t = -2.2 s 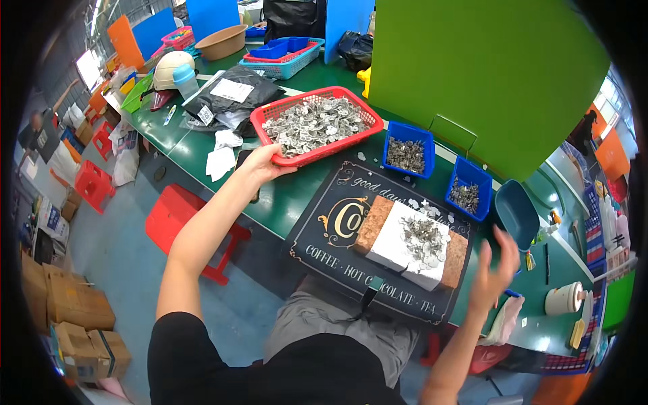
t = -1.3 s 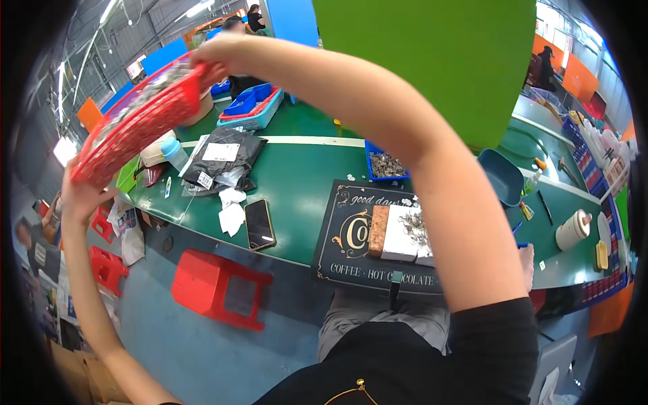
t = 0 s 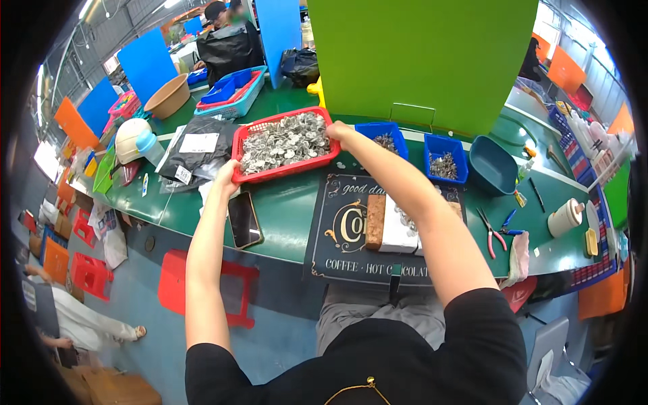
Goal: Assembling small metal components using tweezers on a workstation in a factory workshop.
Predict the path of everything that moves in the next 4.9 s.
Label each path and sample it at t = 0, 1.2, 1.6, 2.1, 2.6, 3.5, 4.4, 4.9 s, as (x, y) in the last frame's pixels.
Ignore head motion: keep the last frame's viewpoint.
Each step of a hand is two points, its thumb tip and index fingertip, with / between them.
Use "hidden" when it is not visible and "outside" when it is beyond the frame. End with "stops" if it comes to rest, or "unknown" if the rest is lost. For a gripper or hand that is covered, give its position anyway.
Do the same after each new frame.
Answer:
pink-handled needle-nose pliers: (491, 232) (491, 232) (491, 232) (491, 232) (491, 232) (481, 256) (455, 204) (451, 199)
left hand: (241, 160)/(248, 153) (259, 187)/(264, 182) (324, 181)/(329, 162) (318, 173)/(310, 160) (409, 196)/(408, 190) (423, 207)/(426, 200) (427, 212)/(425, 208) (421, 197)/(411, 214)
right hand: (325, 133)/(324, 128) (498, 232)/(498, 226) (417, 189)/(410, 179) (434, 196)/(428, 186) (489, 251)/(501, 233) (468, 266)/(471, 249) (430, 216)/(441, 201) (430, 209)/(440, 196)

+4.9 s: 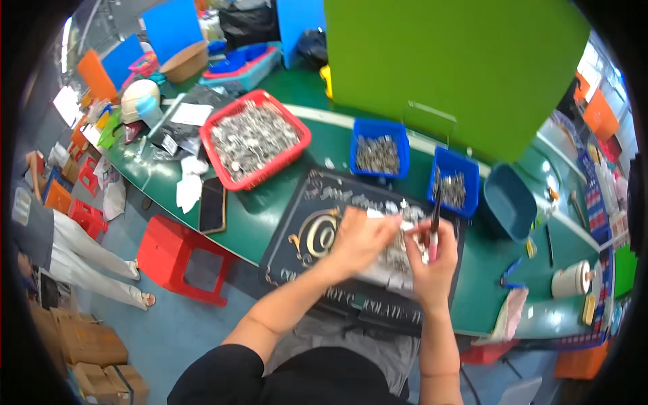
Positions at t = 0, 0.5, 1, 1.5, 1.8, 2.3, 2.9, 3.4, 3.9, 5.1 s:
pink-handled needle-nose pliers: (434, 233) (437, 222) (436, 228) (441, 208) (441, 203) (439, 223) (441, 233) (457, 214) (459, 221) (464, 229)
small metal clip: (402, 232) (400, 228) (399, 232) (398, 212) (401, 214) (393, 219) (404, 223) (418, 229) (424, 235) (427, 240)
left hand: (398, 221)/(384, 238) (400, 237)/(400, 224) (396, 222)/(386, 231) (398, 203)/(391, 224) (398, 212)/(392, 214) (384, 196)/(378, 231) (389, 213)/(394, 211) (396, 224)/(396, 222) (395, 232)/(404, 225) (404, 247)/(393, 244)
right hand: (406, 238)/(422, 226) (405, 233)/(423, 216) (401, 238)/(423, 216) (403, 223)/(427, 198) (403, 220)/(424, 195) (396, 230)/(422, 207) (402, 232)/(427, 209) (424, 237)/(444, 205) (430, 241)/(445, 213) (433, 242)/(446, 223)

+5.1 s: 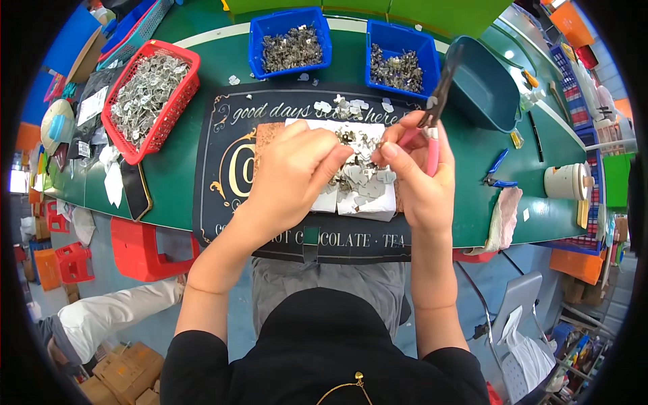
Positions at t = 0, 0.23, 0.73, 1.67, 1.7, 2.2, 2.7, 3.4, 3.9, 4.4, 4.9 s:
pink-handled needle-nose pliers: (431, 125) (428, 128) (422, 198) (388, 231) (388, 231) (384, 231) (374, 241) (472, 205) (383, 236) (379, 240) (377, 241)
small metal clip: hidden hidden (366, 149) (352, 170) (352, 170) (353, 170) (353, 189) (448, 167) stops
small metal clip: hidden hidden hidden hidden hidden hidden hidden hidden (324, 176) (332, 192) (331, 195)
left hand: (348, 162)/(331, 160) (345, 156)/(340, 147) (359, 166)/(357, 150) (346, 175)/(352, 181) (345, 175)/(351, 181) (344, 172)/(350, 181) (338, 176)/(363, 199) (301, 144)/(304, 132) (320, 188)/(320, 164) (348, 218)/(325, 186) (329, 194)/(327, 204)
right hand: (387, 148)/(401, 119) (394, 151)/(402, 125) (396, 204)/(410, 184) (379, 238)/(379, 227) (378, 239)/(377, 230) (373, 238)/(371, 237) (386, 246)/(376, 272) (465, 211)/(472, 205) (374, 249)/(376, 230) (372, 252)/(369, 235) (371, 251)/(369, 239)

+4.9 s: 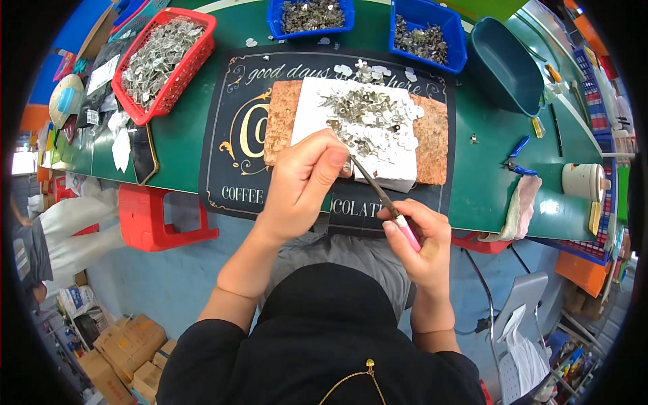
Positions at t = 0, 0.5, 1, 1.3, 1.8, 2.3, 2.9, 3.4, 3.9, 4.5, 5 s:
pink-handled needle-nose pliers: (395, 214) (388, 220) (376, 221) (491, 188) (424, 208) (422, 208) (418, 211) (418, 211) (390, 227) (487, 188) (465, 213)
small metal clip: (349, 158) (351, 159) (351, 165) (486, 135) (475, 138) (475, 138) (475, 138) (475, 138) (475, 138) hidden hidden
small metal clip: hidden hidden hidden hidden (354, 125) (364, 154) (366, 148) (379, 157) (361, 179) (475, 142) (472, 135)
left hand: (348, 153)/(345, 166) (343, 151)/(364, 167) (333, 150)/(355, 163) (323, 104)/(323, 97) (340, 125)/(341, 120) (352, 154)/(362, 135) (365, 162)/(370, 126) (370, 156)/(377, 154) (353, 168)/(371, 176) (373, 123)/(375, 116) (355, 143)/(357, 134)
right hand: (387, 224)/(386, 210) (377, 230)/(373, 224) (400, 233)/(384, 251) (482, 193)/(484, 190) (418, 216)/(425, 195) (416, 217)/(423, 195) (414, 222)/(418, 205) (412, 220)/(411, 205) (401, 242)/(385, 256) (483, 193)/(491, 189) (454, 221)/(461, 200)

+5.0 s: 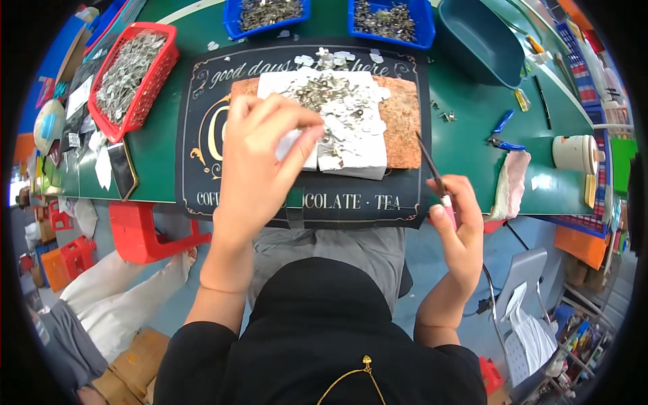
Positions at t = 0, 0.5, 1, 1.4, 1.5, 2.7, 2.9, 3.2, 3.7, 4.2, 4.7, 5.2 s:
pink-handled needle-nose pliers: (443, 195) (405, 207) (402, 129) (364, 133) (371, 121) (405, 157) (378, 197) (364, 181) (384, 178) (348, 183) (377, 177) (352, 186)
small metal clip: hidden (326, 146) (312, 141) (279, 123) (277, 115) (322, 140) (309, 136) (275, 131) (276, 134) (277, 138) hidden hidden
left hand: (312, 135)/(314, 125) (324, 156)/(320, 146) (308, 145)/(300, 137) (284, 129)/(274, 119) (285, 129)/(277, 115) (307, 142)/(303, 132) (300, 138)/(303, 128) (280, 136)/(286, 128) (309, 142)/(314, 139) (275, 140)/(284, 142) (303, 137)/(300, 144) (275, 156)/(290, 155)
right hand: (432, 206)/(438, 183) (395, 212)/(405, 201) (346, 158)/(368, 128) (309, 137)/(333, 119) (311, 132)/(336, 110) (353, 151)/(370, 137) (371, 196)/(381, 182) (361, 187)/(370, 172) (371, 181)/(379, 169) (344, 191)/(340, 189) (366, 172)/(359, 178) (358, 177)/(343, 201)

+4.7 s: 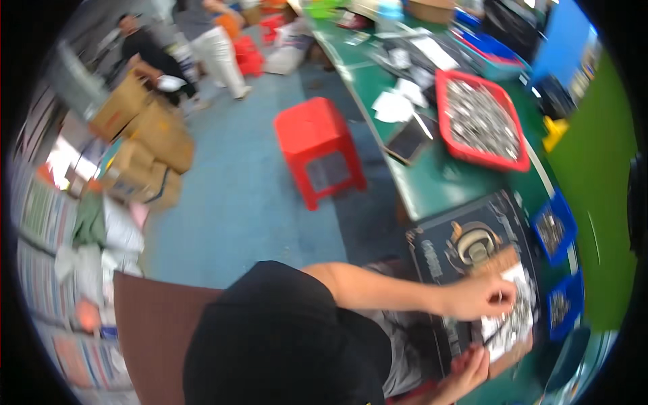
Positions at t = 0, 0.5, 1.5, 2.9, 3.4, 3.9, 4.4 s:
pink-handled needle-nose pliers: (480, 351) (476, 343) (494, 399) (460, 352) stops
small metal clip: hidden hidden hidden (483, 306) (486, 309) (484, 313) (485, 324)
left hand: (506, 308)/(499, 307) (506, 307)/(504, 312) (484, 274)/(490, 270) (490, 303)/(485, 307) (493, 306)/(488, 310) (498, 308)/(491, 319) (490, 310)/(489, 314)
right hand: (482, 344)/(473, 342) (483, 343)/(461, 343) (492, 394)/(490, 401) (455, 354)/(463, 348) (456, 352)/(460, 345) (451, 353)/(455, 346) (462, 370)/(444, 365)

